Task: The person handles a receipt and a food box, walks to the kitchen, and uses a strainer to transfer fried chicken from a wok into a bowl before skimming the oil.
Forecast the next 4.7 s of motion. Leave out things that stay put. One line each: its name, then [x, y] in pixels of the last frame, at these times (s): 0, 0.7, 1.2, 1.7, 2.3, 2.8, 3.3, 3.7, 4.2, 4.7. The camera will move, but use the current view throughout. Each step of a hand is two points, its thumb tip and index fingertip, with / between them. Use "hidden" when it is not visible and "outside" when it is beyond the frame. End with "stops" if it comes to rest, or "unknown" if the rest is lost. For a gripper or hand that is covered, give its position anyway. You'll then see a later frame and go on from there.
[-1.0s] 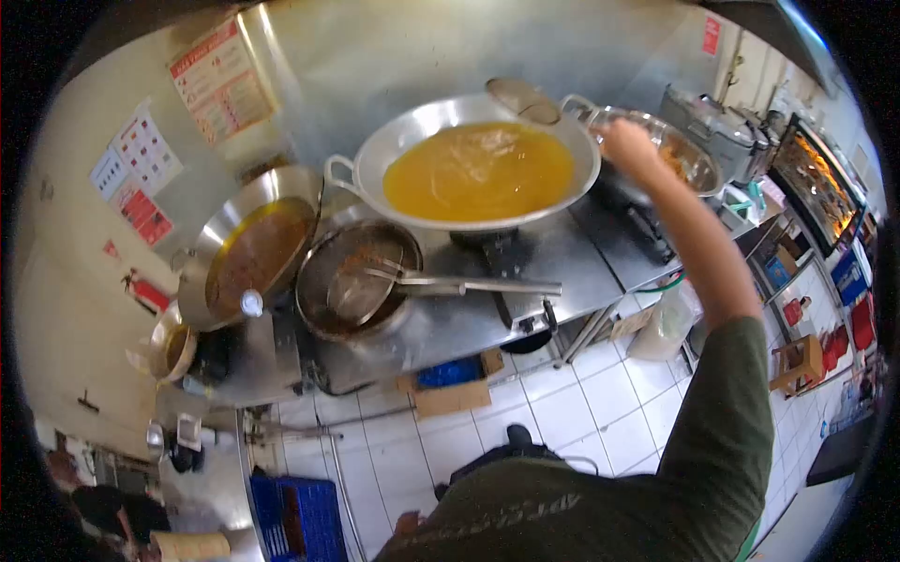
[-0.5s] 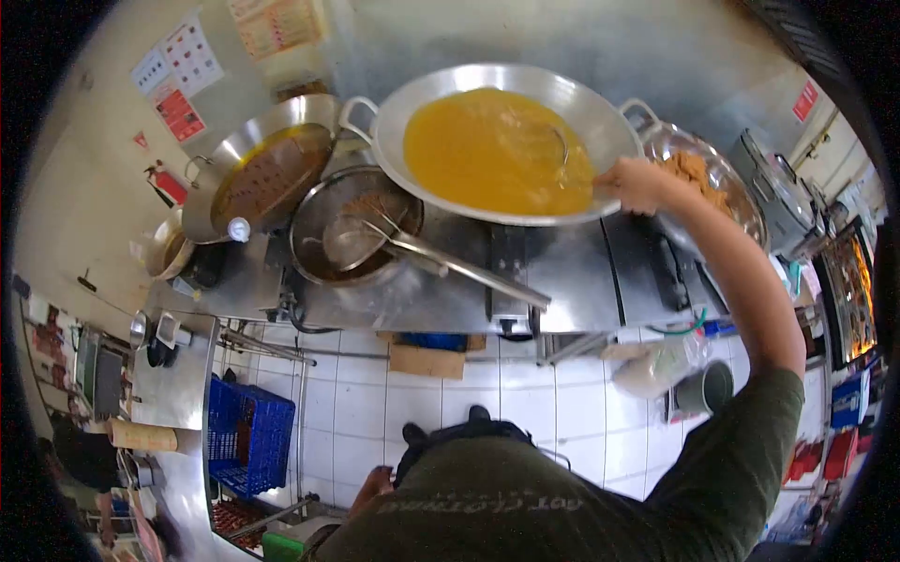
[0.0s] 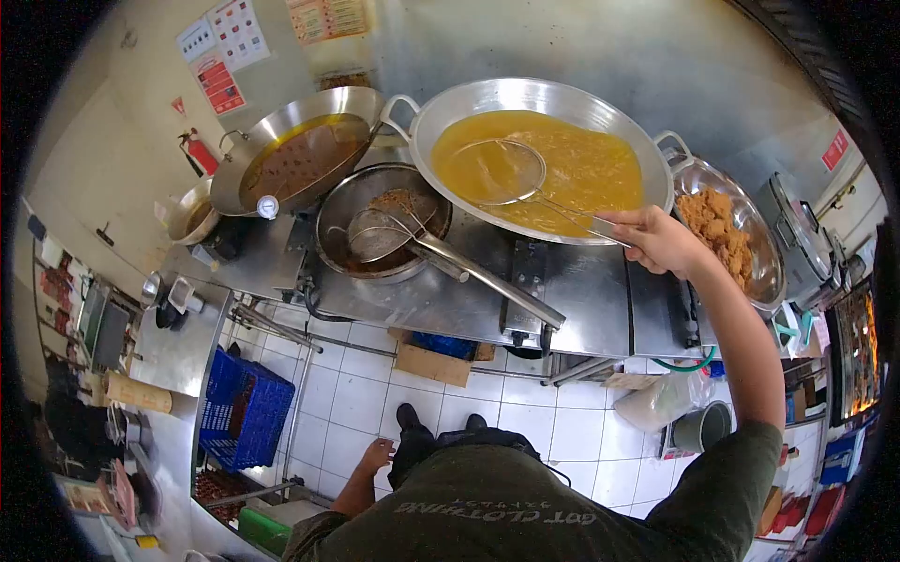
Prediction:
round fine-mesh skimmer: [498, 171] [579, 111] [575, 136] [491, 163] [445, 177] [612, 145] [581, 157] [495, 167] [436, 175] [427, 165]
left hand: [388, 442]/[391, 445] [380, 447]/[383, 447] [385, 477]/[390, 477] [387, 461]/[388, 462] [348, 458]/[350, 457] [333, 478]/[336, 474] [356, 474]/[363, 475] [361, 470]/[365, 470] [334, 458]/[339, 461] [337, 434]/[340, 434]
right hand: [619, 231]/[603, 217] [665, 176]/[658, 163] [645, 177]/[646, 176] [590, 200]/[596, 203] [562, 256]/[563, 261] [658, 215]/[662, 209] [619, 205]/[627, 199] [568, 195]/[572, 199] [527, 246]/[531, 249] [512, 260]/[514, 259]

